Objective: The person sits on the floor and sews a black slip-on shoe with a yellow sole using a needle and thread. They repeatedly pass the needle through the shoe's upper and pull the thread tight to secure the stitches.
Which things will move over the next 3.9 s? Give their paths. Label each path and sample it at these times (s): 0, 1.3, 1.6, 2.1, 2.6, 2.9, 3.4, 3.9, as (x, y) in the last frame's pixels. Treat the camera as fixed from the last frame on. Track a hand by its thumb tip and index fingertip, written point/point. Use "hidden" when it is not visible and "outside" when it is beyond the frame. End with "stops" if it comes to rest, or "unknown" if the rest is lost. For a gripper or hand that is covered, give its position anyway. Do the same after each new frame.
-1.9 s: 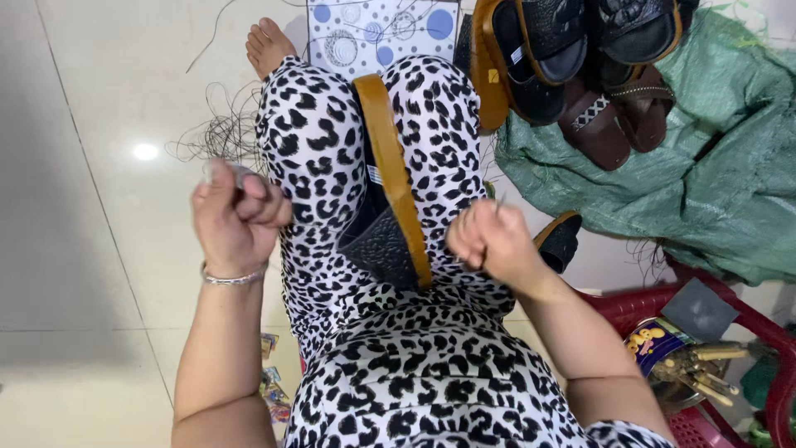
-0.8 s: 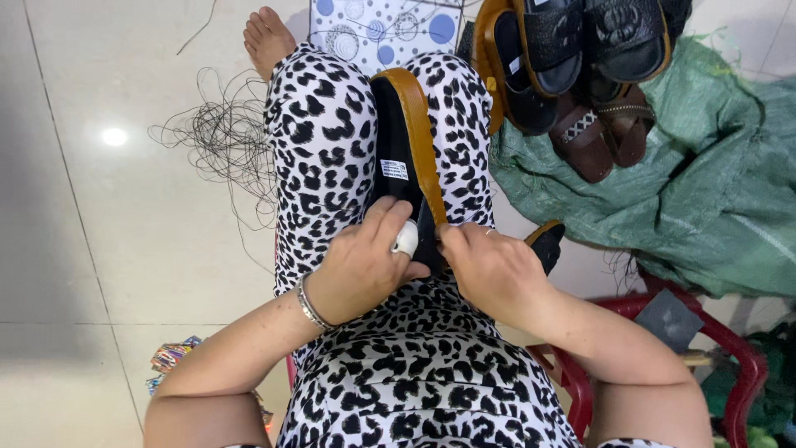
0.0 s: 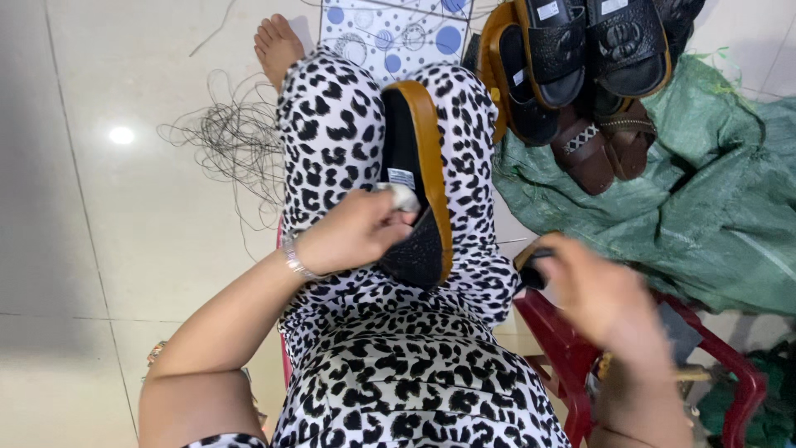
black slip-on shoe with yellow sole: (414, 187) (414, 187) (414, 187) (414, 187) (414, 187) (408, 181) (400, 174) (403, 182)
sewing awl needle: (537, 248) (734, 243) (674, 226) (472, 276) (516, 244) (469, 250) (446, 244) (456, 240)
black sewing thread: (420, 221) (204, 183) (363, 240) (324, 224) hidden hidden hidden (354, 243)
left hand: (408, 231)/(408, 232) (133, 148)/(147, 134) (340, 234)/(343, 234) (214, 158)/(268, 192) (351, 229)/(312, 178) (426, 286)/(421, 217) (436, 271)/(428, 215) (346, 254)/(347, 249)
right hand: (544, 264)/(541, 248) (722, 220)/(735, 228) (692, 217)/(685, 211) (479, 248)/(460, 281) (499, 241)/(489, 208) (469, 258)/(444, 242) (450, 249)/(449, 240) (446, 253)/(445, 222)

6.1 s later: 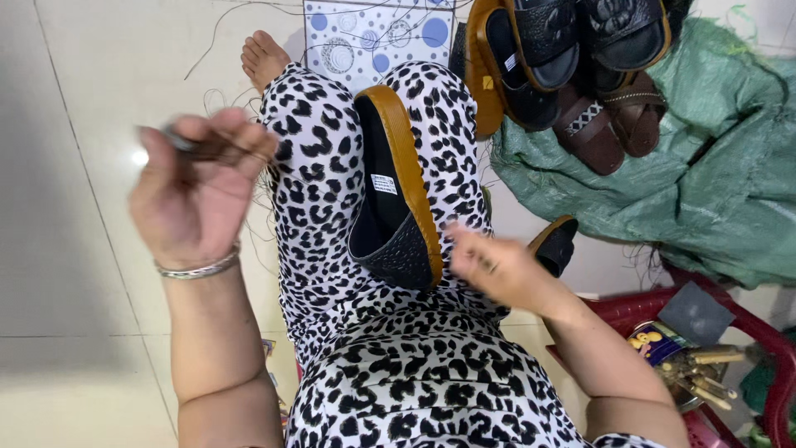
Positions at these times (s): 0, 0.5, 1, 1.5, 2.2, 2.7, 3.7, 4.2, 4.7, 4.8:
sewing awl needle: (483, 261) (507, 209) (468, 246) (440, 247) (548, 237) (497, 232) (515, 218) (764, 213) (471, 262) (456, 271)
black sewing thread: (292, 180) (256, 191) hidden hidden (399, 213) (330, 215) (269, 206) (304, 220) (351, 238) (341, 243)
left hand: (141, 134)/(195, 134) (139, 139)/(166, 172) (406, 276)/(369, 257) (405, 271)/(373, 262) (386, 231)/(384, 216) (314, 199)/(302, 174) (198, 170)/(201, 163) (339, 247)/(359, 221) (224, 235)/(283, 250) (222, 205)/(273, 229)
right hand: (465, 256)/(456, 238) (492, 194)/(483, 203) (469, 257)/(441, 244) (435, 256)/(434, 242) (512, 264)/(498, 239) (480, 231)/(470, 224) (514, 197)/(499, 197) (746, 212)/(782, 194) (446, 267)/(438, 269) (448, 261)/(428, 277)

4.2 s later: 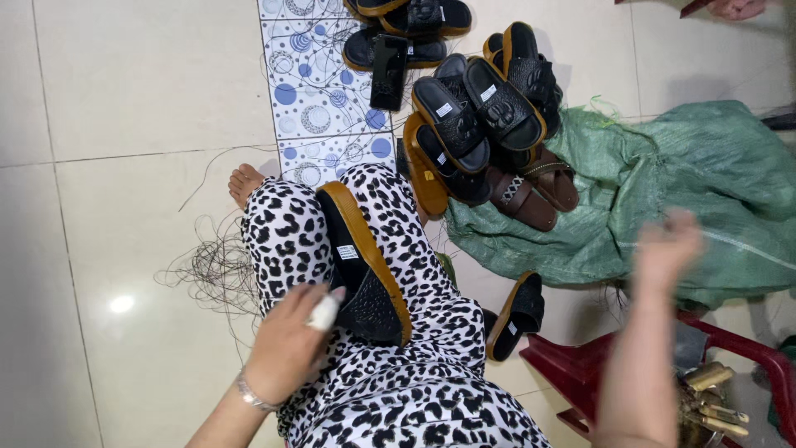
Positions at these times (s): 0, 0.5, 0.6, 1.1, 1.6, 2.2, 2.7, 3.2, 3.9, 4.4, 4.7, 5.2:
black slip-on shoe with yellow sole: (363, 266) (363, 266) (363, 266) (363, 266) (358, 259) (360, 260) (359, 260) (354, 267) (349, 279) stops
sewing awl needle: (665, 233) (430, 307) (413, 312) (509, 240) (428, 292) (426, 289) (421, 292) (399, 295) (413, 302) (438, 323) (410, 307) (407, 296)
black sewing thread: (284, 296) (322, 297) (314, 302) hidden hidden hidden hidden hidden hidden hidden (329, 306) hidden
left hand: (320, 323)/(333, 294) (218, 304)/(266, 306) (216, 286)/(257, 297) (269, 296)/(213, 265) (399, 342)/(367, 271) (402, 342)/(373, 274) (403, 334)/(375, 273) (383, 345)/(353, 275) (341, 318)/(335, 324) (267, 273)/(265, 253) (311, 314)/(321, 295) (291, 334)/(288, 315)
right hand: (653, 235)/(670, 215) (409, 314)/(405, 320) (404, 302)/(393, 323) (486, 240)/(496, 200) (429, 305)/(401, 293) (434, 292)/(409, 297) (430, 298)/(402, 294) (392, 306)/(384, 293) (428, 319)/(389, 291) (420, 335)/(416, 340) (427, 306)/(411, 289) (410, 275)/(417, 293)

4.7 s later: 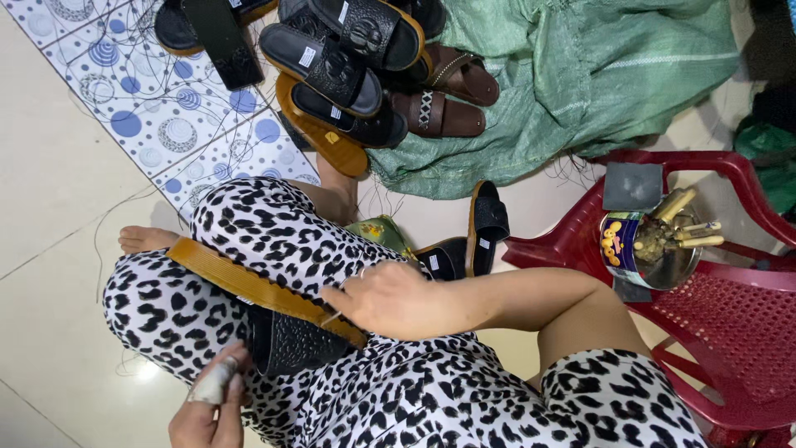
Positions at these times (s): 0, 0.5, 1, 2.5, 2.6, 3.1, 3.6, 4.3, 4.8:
black slip-on shoe with yellow sole: (274, 306) (274, 306) (274, 306) (260, 291) (256, 289) (270, 298) stops
sewing awl needle: (346, 311) (339, 300) (518, 114) (353, 302) (331, 306) (328, 310) (413, 294) (424, 199) (388, 251)
left hand: (240, 377)/(242, 351) (250, 382)/(241, 363) outside/(116, 441) (314, 351)/(285, 380) (313, 350)/(286, 375) (254, 387)/(261, 371) (224, 345)/(212, 343) (138, 420)/(105, 415) (267, 363)/(250, 348)
right hand: (364, 301)/(339, 293) (334, 277)/(347, 294) (498, 117)/(507, 99) (357, 309)/(325, 313) (338, 312)/(322, 315) (319, 334)/(318, 309) (401, 305)/(402, 297) (412, 188)/(412, 194) (423, 163)/(414, 155)

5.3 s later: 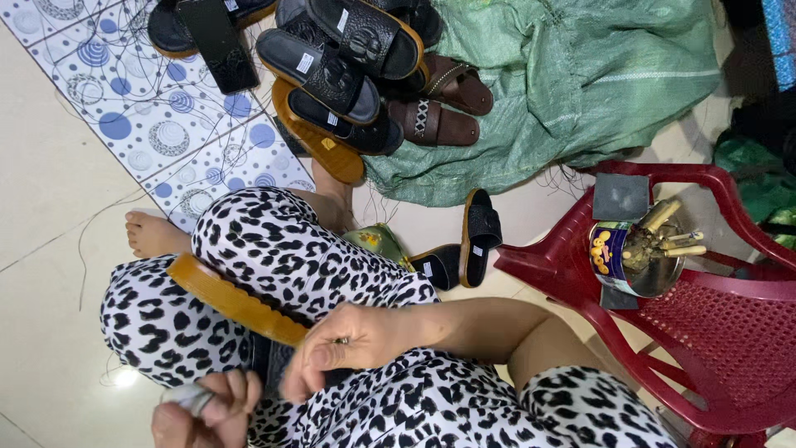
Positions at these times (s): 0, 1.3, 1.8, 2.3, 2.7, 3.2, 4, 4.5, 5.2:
black slip-on shoe with yellow sole: (255, 317) (263, 301) (272, 309) (272, 309) (272, 309) (272, 309) (272, 309) (272, 309) (270, 302)
sewing awl needle: (338, 342) (335, 319) (338, 314) (403, 273) (387, 331) (368, 311) (363, 325) (398, 210) (352, 307)
black sewing thread: hidden hidden (273, 387) (297, 325) (217, 374) (269, 364) (137, 368) (81, 406) hidden
left hand: (162, 408)/(216, 417) (355, 352)/(285, 317) (269, 400)/(267, 388) (298, 351)/(293, 324) (201, 396)/(179, 371) (258, 385)/(258, 362) outside/(35, 417) outside/(37, 422) (323, 363)/(296, 388)
right hand: (317, 352)/(311, 373) (347, 318)/(330, 316) (338, 327)/(318, 307) (405, 291)/(376, 278) (369, 351)/(379, 354) (374, 299)/(340, 297) (349, 328)/(352, 331) (365, 210)/(362, 207) (360, 313)/(330, 317)

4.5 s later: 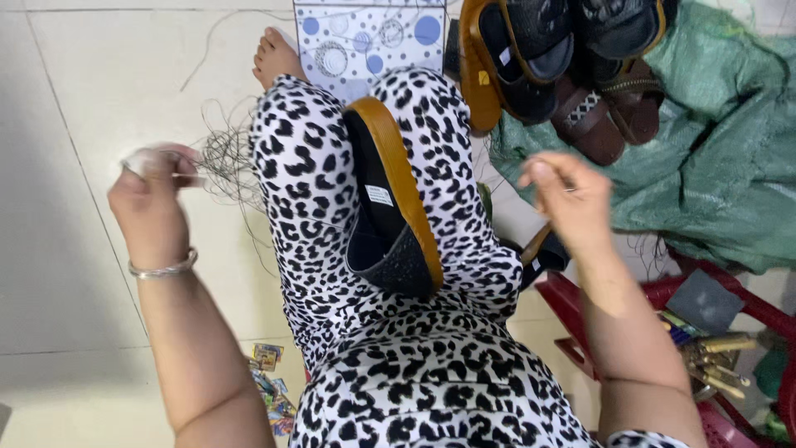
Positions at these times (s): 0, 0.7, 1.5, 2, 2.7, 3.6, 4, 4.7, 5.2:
sewing awl needle: (562, 188) (467, 247) (448, 234) (456, 233) (488, 247) (464, 247) (437, 244) (476, 252) (482, 235)
black sewing thread: (218, 184) hidden hidden hidden (378, 216) (385, 226) (378, 227) (356, 227) (362, 217)
left hand: (146, 154)/(169, 174) (413, 278)/(375, 283) (394, 239)/(375, 243) (391, 237)/(401, 224) (380, 235)/(378, 223) (386, 242)/(381, 212) (381, 240)/(372, 211) (347, 228)/(340, 207) (357, 225)/(352, 205)
right hand: (530, 167)/(527, 164) (471, 257)/(441, 244) (446, 249)/(445, 225) (447, 246)/(451, 220) (481, 252)/(473, 241) (476, 254)/(477, 257) (428, 249)/(437, 242) (474, 247)/(470, 247) (477, 237)/(464, 231)

